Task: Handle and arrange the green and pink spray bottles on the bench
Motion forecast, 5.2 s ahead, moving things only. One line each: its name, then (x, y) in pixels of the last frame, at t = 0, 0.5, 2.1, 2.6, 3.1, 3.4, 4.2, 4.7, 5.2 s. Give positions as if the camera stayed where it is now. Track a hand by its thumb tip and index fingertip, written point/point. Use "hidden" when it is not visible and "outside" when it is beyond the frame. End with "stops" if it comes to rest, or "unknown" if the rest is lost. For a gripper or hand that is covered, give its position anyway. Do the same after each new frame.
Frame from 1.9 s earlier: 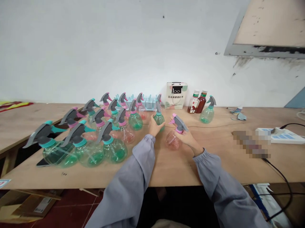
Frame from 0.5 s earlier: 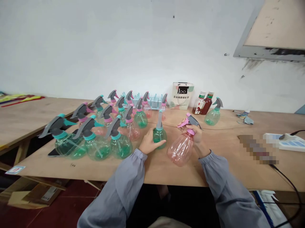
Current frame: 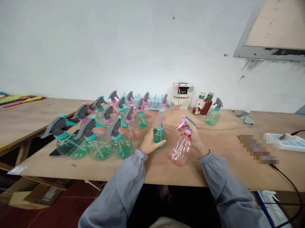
pink spray bottle: (182, 144) (182, 143) hidden (224, 121) stops
green spray bottle with teal collar: (160, 132) (160, 131) (160, 133) (160, 133) (166, 133) (181, 138) (188, 140) (175, 134) (174, 137)
pink spray bottle: (163, 105) (163, 105) (163, 105) (163, 105) (163, 105) (163, 105) (167, 111) (156, 125) (155, 126)
left hand: (165, 141)/(159, 129) (165, 141)/(158, 129) (165, 141)/(158, 128) (165, 141)/(158, 128) (171, 141)/(163, 128) (182, 143)/(177, 130) (168, 120)/(162, 112) (161, 133)/(153, 124) (162, 133)/(154, 123)

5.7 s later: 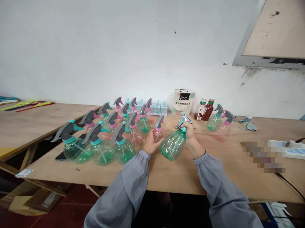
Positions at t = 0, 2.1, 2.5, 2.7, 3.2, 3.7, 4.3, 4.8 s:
green spray bottle with teal collar: (175, 141) (236, 140) stops
pink spray bottle: (158, 131) (158, 131) (158, 131) (159, 131) (163, 134) (179, 144) (181, 143) (176, 141)
green spray bottle with teal collar: (123, 147) (123, 147) (123, 147) (123, 147) (123, 147) (123, 147) (146, 145) (156, 131)
left hand: (164, 139)/(156, 129) (164, 139)/(156, 130) (164, 139)/(156, 130) (164, 139)/(156, 129) (167, 143)/(161, 130) (168, 149)/(165, 141) (152, 145)/(145, 137) (162, 131)/(158, 123)
right hand: (180, 126)/(179, 123) (236, 124)/(238, 123) (235, 128)/(237, 128) (235, 128)/(237, 128) (217, 138)/(221, 133) (176, 132)/(175, 127) (181, 128)/(177, 123) (177, 125)/(175, 121)

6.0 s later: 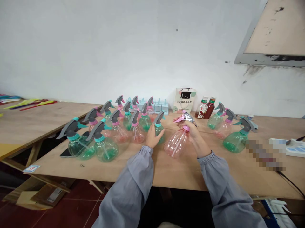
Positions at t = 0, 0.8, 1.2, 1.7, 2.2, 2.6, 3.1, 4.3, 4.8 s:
pink spray bottle: (178, 139) (185, 137) (200, 132) (200, 130) (205, 117) stops
green spray bottle with teal collar: (159, 129) (159, 129) (158, 129) (159, 129) (159, 129) (160, 129) (175, 134) (175, 142) (177, 143)
pink spray bottle: (137, 130) (137, 130) (137, 130) (137, 130) (137, 130) (137, 130) (137, 130) (156, 126) (156, 126)
left hand: (163, 130)/(159, 123) (163, 130)/(159, 123) (163, 130)/(158, 124) (163, 130)/(159, 124) (163, 130)/(159, 123) (164, 131)/(160, 125) (178, 144)/(172, 129) (162, 132)/(155, 128) (162, 132)/(155, 128)
right hand: (181, 123)/(179, 119) (186, 122)/(184, 122) (198, 118)/(198, 118) (193, 137)/(204, 130) (197, 121)/(204, 120) (198, 121)/(209, 121) (170, 125)/(173, 117) (179, 129)/(177, 125) (182, 128)/(179, 125)

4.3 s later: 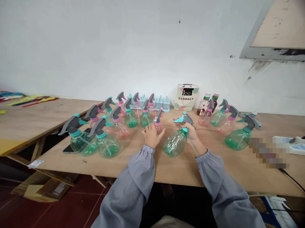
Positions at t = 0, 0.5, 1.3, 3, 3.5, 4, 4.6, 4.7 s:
green spray bottle with teal collar: (177, 139) (179, 140) (179, 140) hidden (215, 125) stops
pink spray bottle: (158, 123) (158, 123) (157, 124) (158, 123) (159, 125) (176, 134) (184, 134) (184, 136)
green spray bottle with pink trigger: (146, 116) (146, 116) (146, 116) (146, 116) (146, 116) (146, 116) (151, 118) (152, 121)
left hand: (163, 129)/(156, 126) (163, 129)/(156, 125) (163, 129)/(156, 126) (163, 130)/(156, 126) (164, 131)/(159, 125) (173, 138)/(168, 125) (155, 126)/(145, 116) (156, 128)/(147, 117)

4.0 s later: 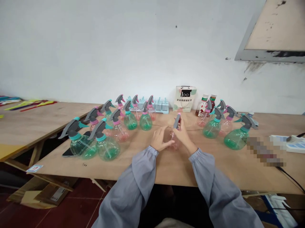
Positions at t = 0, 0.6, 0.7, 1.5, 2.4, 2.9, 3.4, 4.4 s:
pink spray bottle: (175, 135) (183, 135) (183, 136) (178, 144) (176, 142) (189, 141) (226, 143) (222, 136)
green spray bottle with pink trigger: (145, 118) (150, 120) (151, 122) (154, 126) (154, 126) (153, 126) (154, 126) (163, 129)
left hand: (173, 139)/(167, 126) (154, 128)/(145, 118) (155, 130)/(146, 119) (156, 133)/(148, 121) (156, 133)/(148, 121) (156, 133)/(149, 121) (156, 132)/(148, 121) (168, 139)/(159, 127)
right hand: (170, 125)/(175, 115) (188, 118)/(186, 118) (187, 120)/(185, 118) (182, 129)/(180, 125) (183, 129)/(183, 124) (194, 127)/(193, 123) (229, 130)/(231, 133) (193, 131)/(195, 125)

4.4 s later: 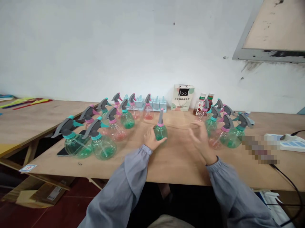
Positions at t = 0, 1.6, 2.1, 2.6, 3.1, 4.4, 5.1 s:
green spray bottle with pink trigger: (160, 128) (171, 137) (169, 138) (168, 139) (169, 137) (184, 125) (189, 115)
pink spray bottle: (148, 108) (144, 128) (142, 129) (139, 130) (138, 130) (141, 129) (140, 128)
left hand: (165, 138)/(156, 126) (152, 129)/(149, 124) (152, 130)/(149, 127) stops
right hand: (190, 130)/(192, 124) (172, 123)/(170, 122) (171, 126)/(169, 122) (170, 127)/(168, 122) (172, 125)/(171, 122) (181, 121)/(189, 117) (182, 119)/(195, 112)

